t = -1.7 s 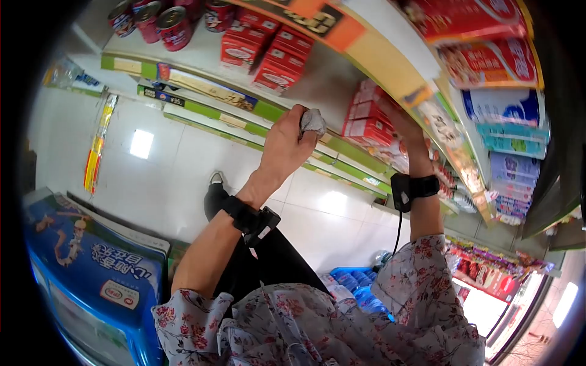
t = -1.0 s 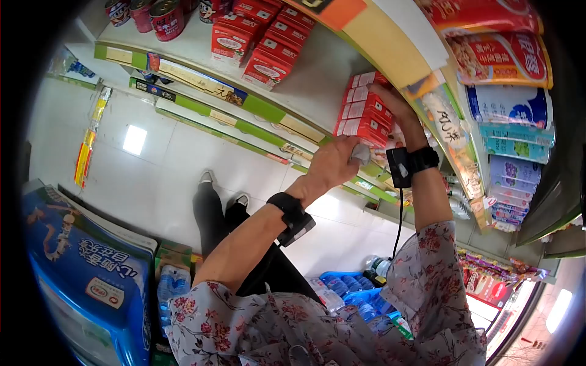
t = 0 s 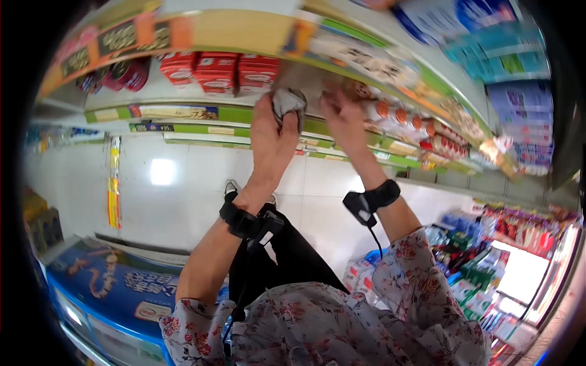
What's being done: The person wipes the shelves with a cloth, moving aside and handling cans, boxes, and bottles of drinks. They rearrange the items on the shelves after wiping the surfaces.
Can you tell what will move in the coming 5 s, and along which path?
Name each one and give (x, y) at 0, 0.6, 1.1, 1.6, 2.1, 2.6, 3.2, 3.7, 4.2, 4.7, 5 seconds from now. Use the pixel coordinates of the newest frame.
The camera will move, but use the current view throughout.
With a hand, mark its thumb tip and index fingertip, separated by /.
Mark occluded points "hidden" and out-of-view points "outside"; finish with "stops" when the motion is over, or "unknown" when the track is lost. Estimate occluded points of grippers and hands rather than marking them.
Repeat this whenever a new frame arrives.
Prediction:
gray cleaning cloth: (289, 103) (286, 61) (328, 103) (319, 42) (326, 89) (312, 40) (336, 25) (338, 106) (346, 38) (330, 22) hidden
left hand: (290, 113)/(280, 92) (292, 73)/(293, 59) (317, 117)/(328, 96) (313, 56)/(322, 44) (324, 101)/(329, 80) (315, 52)/(309, 44) (336, 37)/(336, 30) (333, 115)/(350, 96) (343, 54)/(346, 42) (321, 33)/(323, 22) (335, 40)/(331, 31)
right hand: (322, 104)/(326, 85) (339, 147)/(344, 125) (341, 152)/(348, 129) (339, 146)/(346, 128) (341, 148)/(350, 131) (344, 146)/(349, 135) (338, 147)/(347, 133) (342, 148)/(352, 136) stops

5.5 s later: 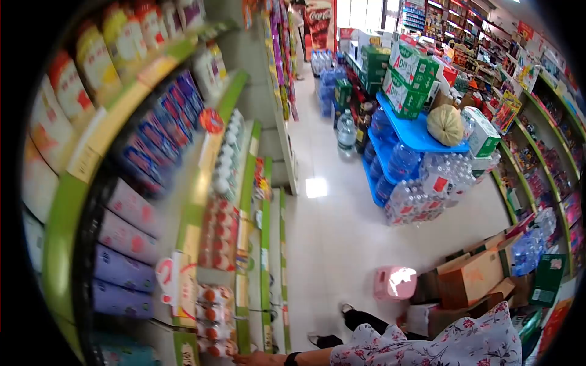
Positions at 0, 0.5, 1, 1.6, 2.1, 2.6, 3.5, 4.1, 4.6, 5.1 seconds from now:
gray cleaning cloth: hidden hidden hidden hidden outside (291, 357) outside outside outside outside
left hand: (272, 325)/(262, 320) (288, 303)/(279, 295) (296, 288)/(286, 279) (270, 312)/(265, 303) outside outside/(282, 354) outside/(262, 351) outside outside outside
right hand: outside (285, 344)/(278, 340) (393, 249)/(387, 244) (406, 233)/(400, 229) (378, 254)/(370, 251) (321, 358)/(314, 354) (329, 359)/(305, 350) (302, 344)/(290, 340) outside (307, 365)/(298, 362)

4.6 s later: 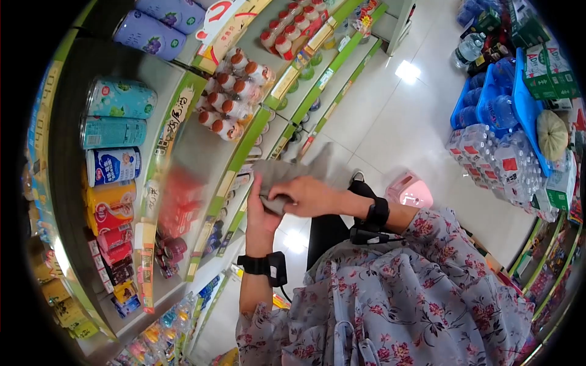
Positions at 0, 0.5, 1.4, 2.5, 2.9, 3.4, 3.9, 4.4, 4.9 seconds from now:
gray cleaning cloth: (286, 178) (205, 163) (207, 150) (218, 155) (213, 148) (210, 154) (207, 167) (253, 216) (300, 251)
pack of orange-capped white bottles: (242, 99) (242, 99) (242, 99) (242, 99) (242, 99) (242, 99) (232, 119) (233, 118) (200, 158)
left hand: (259, 178)/(275, 175) (207, 175)/(200, 171) (220, 153)/(210, 139) (225, 168)/(222, 155) (220, 155)/(216, 143) (228, 167)/(221, 153) (222, 168)/(216, 162) (259, 220)/(254, 218) (305, 252)/(300, 251)
right hand: (288, 203)/(276, 195) (289, 176)/(285, 168) (319, 139)/(315, 139) (356, 139)/(351, 139) (341, 133)/(335, 132) (257, 121)/(249, 110) (236, 122)/(218, 111) (236, 127)/(219, 113) (194, 167)/(185, 157)

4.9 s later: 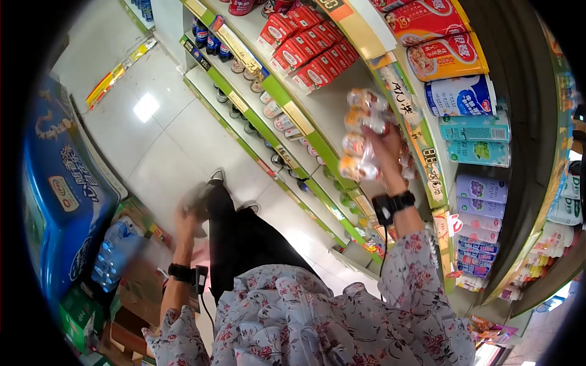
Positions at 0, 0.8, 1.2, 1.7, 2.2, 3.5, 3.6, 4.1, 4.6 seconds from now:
gray cleaning cloth: (195, 197) (207, 194) (222, 203) (218, 202) (213, 199) (224, 200) (224, 198) (232, 191) (309, 183)
pack of orange-capped white bottles: (363, 134) (338, 90) stops
pack of orange-capped white bottles: (378, 148) (378, 148) (378, 153) (373, 151) (355, 98) (356, 106) stops
pack of orange-capped white bottles: (391, 134) (391, 134) (391, 134) (391, 134) (391, 134) (376, 137) (373, 123) stops
pack of orange-capped white bottles: (408, 135) (408, 135) (408, 135) (408, 135) (408, 135) (408, 135) (408, 135) (397, 141) (389, 145)
left hand: (196, 207)/(194, 196) (208, 204)/(206, 194) (219, 211)/(218, 203) (217, 210)/(215, 202) (214, 204)/(210, 197) (223, 213)/(221, 204) (224, 212)/(221, 202) (230, 203)/(229, 194) (300, 192)/(305, 181)
right hand: (363, 129)/(372, 118) (375, 111)/(371, 103) (386, 175)/(395, 161) (378, 152)/(382, 152) (378, 95)/(377, 88) (375, 121)/(376, 126) (381, 109)/(380, 110) (405, 141)/(405, 138) (403, 151)/(401, 148)

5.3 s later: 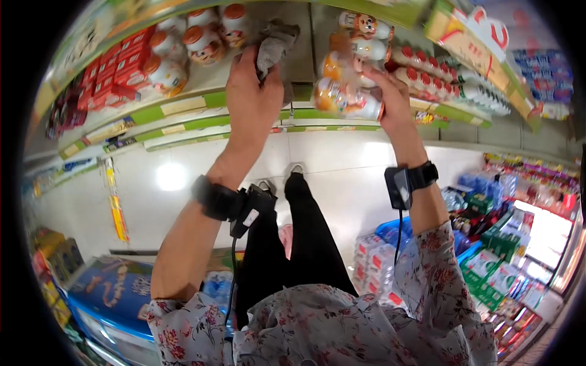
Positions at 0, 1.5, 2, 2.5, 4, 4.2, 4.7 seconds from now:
gray cleaning cloth: (276, 48) (351, 1) outside (342, 8) (296, 31) (282, 28) (354, 35)
pack of orange-capped white bottles: (353, 73) (389, 159) (381, 165) (388, 165) (373, 175) (375, 173) (386, 165)
left hand: (277, 66)/(266, 44) (342, 11)/outside (340, 9)/outside (343, 18)/(341, 1) (306, 18)/(291, 9) (285, 21)/(279, 9) (355, 29)/(368, 24)
right hand: (366, 72)/(366, 76) (397, 207)/(395, 185) (394, 211)/(390, 188) (398, 210)/(393, 189) (384, 221)/(380, 198) (387, 220)/(383, 197) (397, 212)/(394, 193)

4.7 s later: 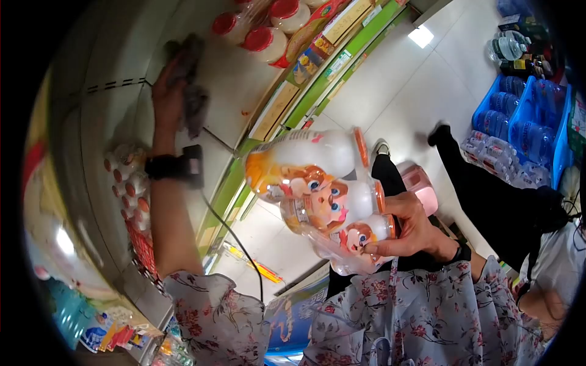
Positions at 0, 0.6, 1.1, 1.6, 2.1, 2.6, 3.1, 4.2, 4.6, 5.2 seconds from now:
gray cleaning cloth: (190, 82) (273, 216) (198, 157) (157, 117) (195, 29) (181, 46) (227, 107) outside (164, 37) outside
pack of orange-capped white bottles: (320, 197) (352, 217) (333, 202) (331, 176) (337, 170) (339, 180) (357, 187) (364, 164) (354, 174) (364, 166)
left hand: (181, 84)/(182, 58) (260, 196)/(256, 182) (187, 166)/(175, 160) (155, 103)/(160, 106) (194, 45)/(185, 32) (186, 61)/(177, 49) (215, 125)/(230, 96) (200, 9)/outside (175, 41)/(170, 29) (193, 9)/outside
right hand: (366, 251)/(359, 218) (398, 268)/(393, 239) (378, 254)/(371, 224) (379, 237)/(369, 198) (379, 232)/(374, 193) (382, 238)/(378, 203) (383, 244)/(384, 218) (395, 230)/(395, 196) (390, 243)/(388, 207) (392, 240)/(392, 201)

